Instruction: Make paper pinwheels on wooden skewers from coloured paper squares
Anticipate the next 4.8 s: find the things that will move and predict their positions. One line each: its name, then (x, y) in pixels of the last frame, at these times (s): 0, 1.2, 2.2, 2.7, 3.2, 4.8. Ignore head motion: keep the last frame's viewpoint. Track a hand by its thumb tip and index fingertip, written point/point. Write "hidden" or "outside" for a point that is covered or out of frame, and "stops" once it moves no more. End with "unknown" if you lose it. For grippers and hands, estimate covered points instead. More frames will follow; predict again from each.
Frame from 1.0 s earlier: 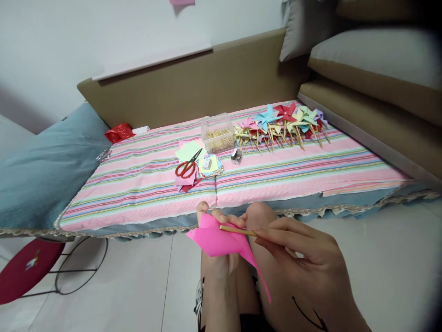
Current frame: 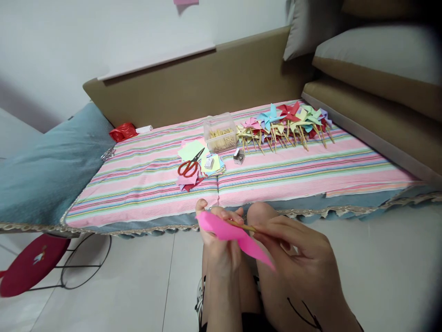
bright pink pinwheel on a skewer: (233, 234) (233, 187) (235, 186) (239, 185) (247, 177) (325, 117)
left hand: (227, 221)/(208, 205) (234, 207)/(221, 204) (234, 207)/(218, 203) (234, 204)/(219, 201) (268, 200)/(271, 201) unknown
right hand: (260, 235)/(250, 229) (257, 233)/(255, 232) (260, 230)/(258, 230) (264, 226)/(262, 227) (267, 213)/(264, 213) (338, 145)/(335, 158)

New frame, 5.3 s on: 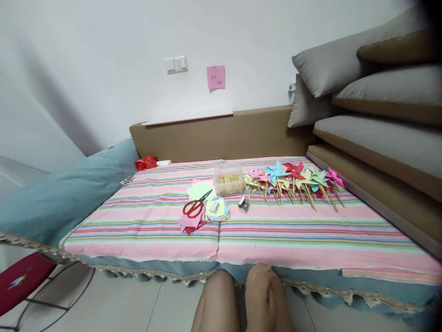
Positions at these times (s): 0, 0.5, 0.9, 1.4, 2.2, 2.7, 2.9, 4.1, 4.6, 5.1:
pale yellow paper square: (215, 208) (215, 208) (215, 208) (215, 208) (219, 205) (219, 202) (223, 195) (237, 282) (245, 293) (239, 290)
small white labelled box: (214, 207) (214, 207) (214, 207) (214, 207) (213, 206) (206, 203) (212, 205) (214, 213) stops

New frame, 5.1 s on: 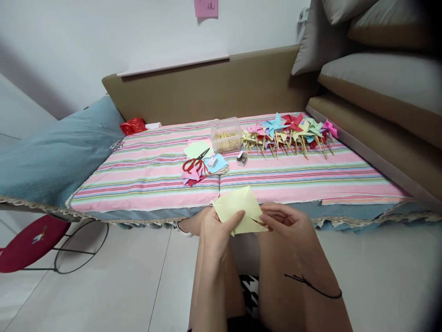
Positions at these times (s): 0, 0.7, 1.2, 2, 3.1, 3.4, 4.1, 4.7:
pale yellow paper square: (240, 210) (231, 206) (234, 208) (242, 215) (239, 203) (240, 204) (247, 208) (248, 214)
left hand: (243, 210)/(234, 201) (236, 204)/(226, 195) (240, 206)/(228, 195) unknown
right hand: (261, 216)/(261, 210) (257, 213)/(255, 211) (257, 214)/(261, 224) (257, 212)/(257, 214) (257, 215)/(250, 213) (254, 221)/(251, 218) unknown

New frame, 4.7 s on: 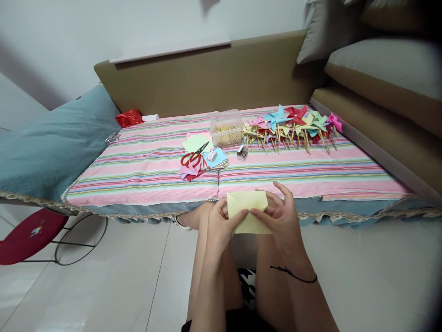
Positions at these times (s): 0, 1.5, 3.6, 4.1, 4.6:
pale yellow paper square: (249, 211) (249, 232) (248, 232) (252, 214) (245, 216)
right hand: (254, 209)/(274, 182) (250, 222)/(261, 191) (249, 225)/(254, 196) (258, 209)/(268, 191) (251, 212)/(262, 190)

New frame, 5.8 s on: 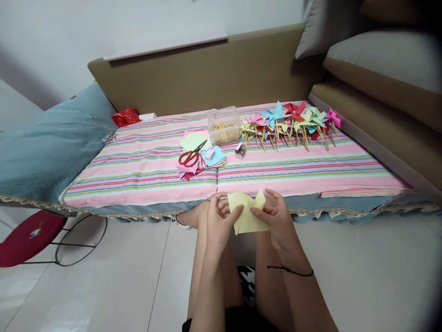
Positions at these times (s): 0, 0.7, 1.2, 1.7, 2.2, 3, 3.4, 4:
left hand: (243, 204)/(228, 196) (240, 207)/(232, 200) (247, 209)/(230, 198) (246, 209)/(232, 201) (250, 207)/(237, 201) (248, 203)/(240, 204) (248, 202)/(240, 203) (253, 209)/(234, 196)

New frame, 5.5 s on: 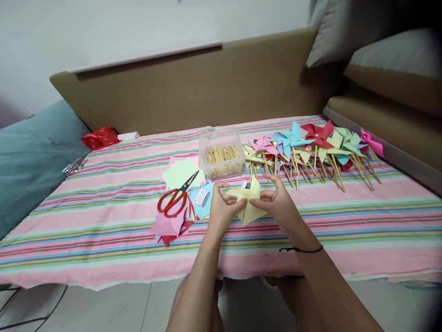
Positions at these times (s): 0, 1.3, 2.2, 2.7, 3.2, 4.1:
pale yellow paper square: (249, 199) (242, 189) (244, 190) (245, 190) (245, 190) (245, 205)
left hand: (249, 198)/(228, 189) (241, 189)/(220, 190) (242, 190)/(221, 190) (243, 190)/(221, 190) (243, 189)/(223, 189) (245, 205)/(226, 191)
right hand: (250, 198)/(263, 175) (246, 193)/(249, 191) (246, 190)/(267, 174) (246, 191)/(264, 176) (247, 190)/(264, 177) (246, 204)/(253, 183)

